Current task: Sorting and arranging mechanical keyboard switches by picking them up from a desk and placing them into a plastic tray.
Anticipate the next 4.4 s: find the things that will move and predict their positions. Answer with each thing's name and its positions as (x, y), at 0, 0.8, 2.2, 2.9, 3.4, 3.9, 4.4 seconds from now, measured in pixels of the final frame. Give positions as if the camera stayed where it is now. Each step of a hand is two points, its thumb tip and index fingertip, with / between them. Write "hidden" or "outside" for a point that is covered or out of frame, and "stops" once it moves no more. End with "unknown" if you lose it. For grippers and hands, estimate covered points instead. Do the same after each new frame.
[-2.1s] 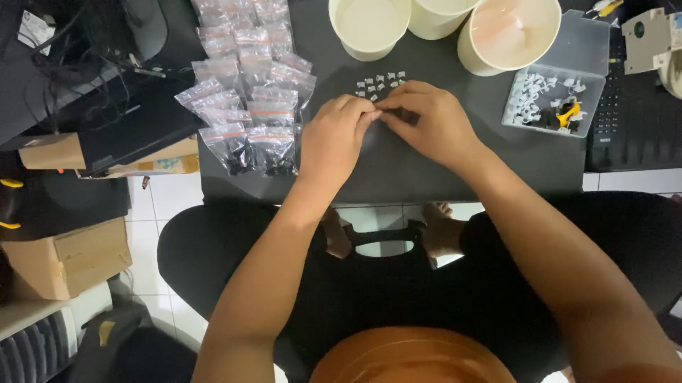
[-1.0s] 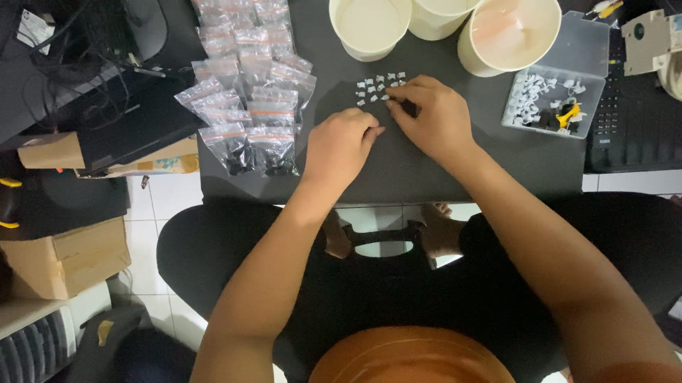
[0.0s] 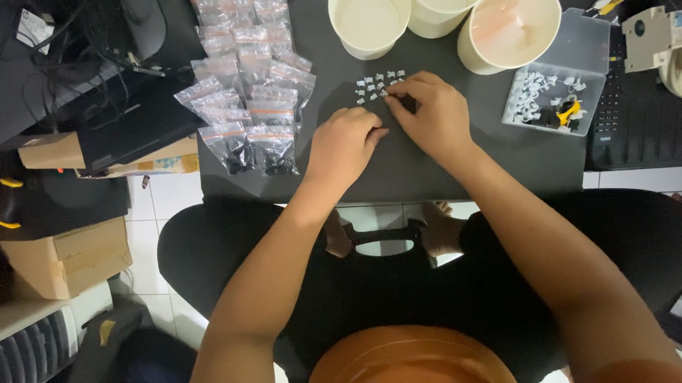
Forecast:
left hand: (381, 131)/(379, 129) (388, 136)/(385, 130) (408, 149)/(397, 139) (409, 148)/(394, 144) (410, 148)/(398, 140) (403, 161)/(396, 135) (387, 152)/(382, 138)
right hand: (395, 98)/(391, 91) (412, 107)/(411, 100) (524, 99)/(542, 92) (531, 102)/(545, 94) (543, 81)/(547, 72) (418, 134)/(419, 122) (414, 124)/(411, 117)

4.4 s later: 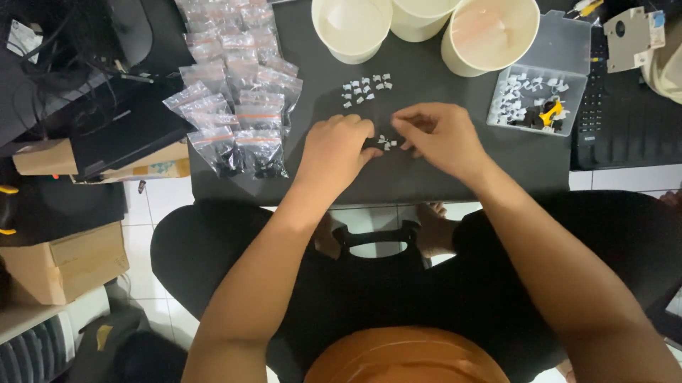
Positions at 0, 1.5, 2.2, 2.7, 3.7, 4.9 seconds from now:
small white plastic clip: (392, 143) (398, 116) (397, 112) (397, 109) (387, 98) hidden
right hand: (398, 126)/(396, 120) (406, 123)/(401, 117) (396, 117)/(394, 113) (395, 116)/(395, 108) (395, 100)/(395, 92) (390, 111)/(387, 107)

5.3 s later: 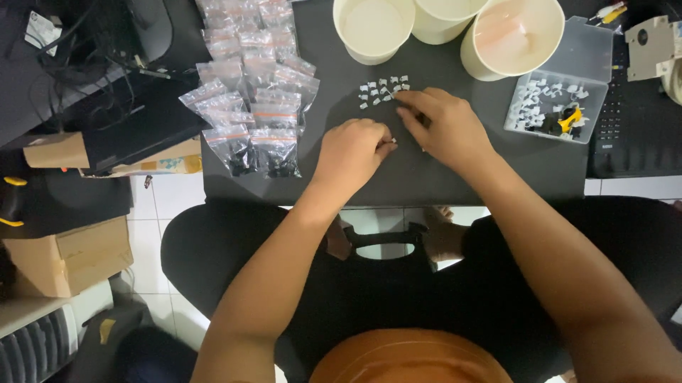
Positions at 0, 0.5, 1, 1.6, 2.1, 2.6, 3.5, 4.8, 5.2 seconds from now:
small white plastic clip: (393, 140) (393, 141) (393, 140) (395, 141) (395, 140) (396, 140) (394, 143) (413, 105) (408, 99)
left hand: (389, 145)/(388, 142) (386, 147)/(387, 141) (391, 147)/(386, 144) (391, 148)/(388, 143) (391, 147)/(387, 144) (392, 147)/(389, 144) (385, 150)/(383, 140) (371, 142)/(368, 127) (370, 141)/(367, 127)
right hand: (405, 110)/(400, 98) (403, 107)/(402, 102) (404, 109)/(406, 97) (405, 109)/(405, 103) (407, 102)/(404, 98) (404, 100)/(400, 95) (413, 105)/(410, 100) (417, 106)/(414, 98) (413, 99)/(410, 94)

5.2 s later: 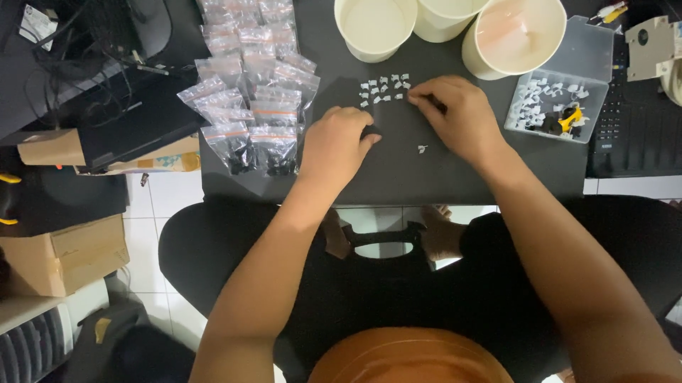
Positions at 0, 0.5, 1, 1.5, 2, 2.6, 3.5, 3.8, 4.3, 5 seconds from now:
small white plastic clip: (422, 149) (422, 149) (422, 149) (422, 149) (422, 149) (422, 149) (420, 149) (419, 148) (423, 150) (421, 120)
left hand: (371, 139)/(368, 125) (373, 140)/(369, 126) (374, 139)/(369, 125) (375, 137)/(360, 141) (376, 138)/(363, 138) (373, 141)/(370, 127) (383, 148)/(381, 133) (388, 148)/(389, 133) (392, 148)/(391, 131) (394, 140)/(393, 126)
right hand: (414, 97)/(411, 92) (410, 101)/(410, 97) (418, 95)/(417, 92) (415, 97)/(414, 89) (413, 100)/(412, 88) (420, 144)/(416, 132) (427, 154)/(425, 144) (426, 150)/(423, 142) (422, 152)/(427, 146) (425, 127)/(428, 119)

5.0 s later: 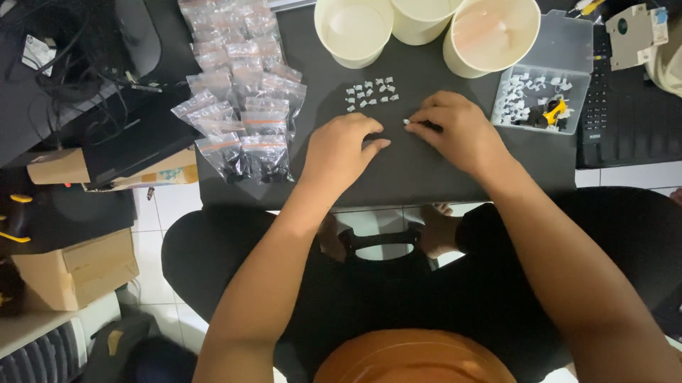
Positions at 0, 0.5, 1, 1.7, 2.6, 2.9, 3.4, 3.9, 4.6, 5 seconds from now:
small white plastic clip: (406, 121) (394, 131) (397, 128) hidden hidden hidden hidden (375, 128) (355, 118) (354, 120)
left hand: (380, 142)/(379, 128) (393, 138)/(391, 122) (392, 128)/(393, 125) (395, 130)/(391, 95) (397, 146)/(394, 100) (393, 143)/(390, 115) (386, 132)/(386, 131) (370, 131)/(366, 133) (352, 148)/(340, 131) (352, 148)/(341, 131)
right hand: (411, 128)/(414, 120) (417, 138)/(415, 124) (407, 136)/(405, 126) (402, 134)/(400, 130) (401, 145)/(399, 139) (400, 141)/(400, 136) (399, 136)/(398, 132) (384, 132)/(383, 128) (364, 123)/(366, 124) (365, 125)/(366, 123)

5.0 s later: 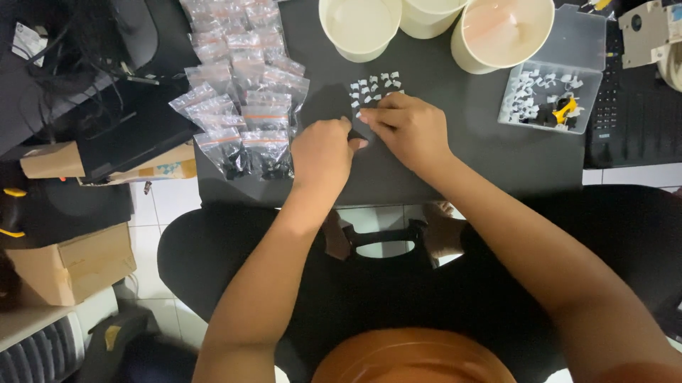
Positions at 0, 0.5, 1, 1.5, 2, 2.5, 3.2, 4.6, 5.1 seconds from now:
small white plastic clip: hidden hidden hidden hidden hidden hidden hidden (412, 136) (414, 120)
left hand: (356, 144)/(345, 126) (358, 143)/(345, 126) (361, 143)/(346, 128) (383, 149)/(372, 146) (426, 158)/(416, 154) (425, 158)/(416, 153) (423, 160)/(415, 154) (401, 161)/(390, 162) (396, 150)/(389, 143)
right hand: (370, 120)/(371, 118) (367, 114)/(366, 112) (370, 120)/(370, 115) (466, 115)/(462, 108) (527, 107)/(539, 102) (522, 107)/(527, 80) (534, 93)/(530, 79) (418, 140)/(414, 128) (422, 127)/(421, 115)

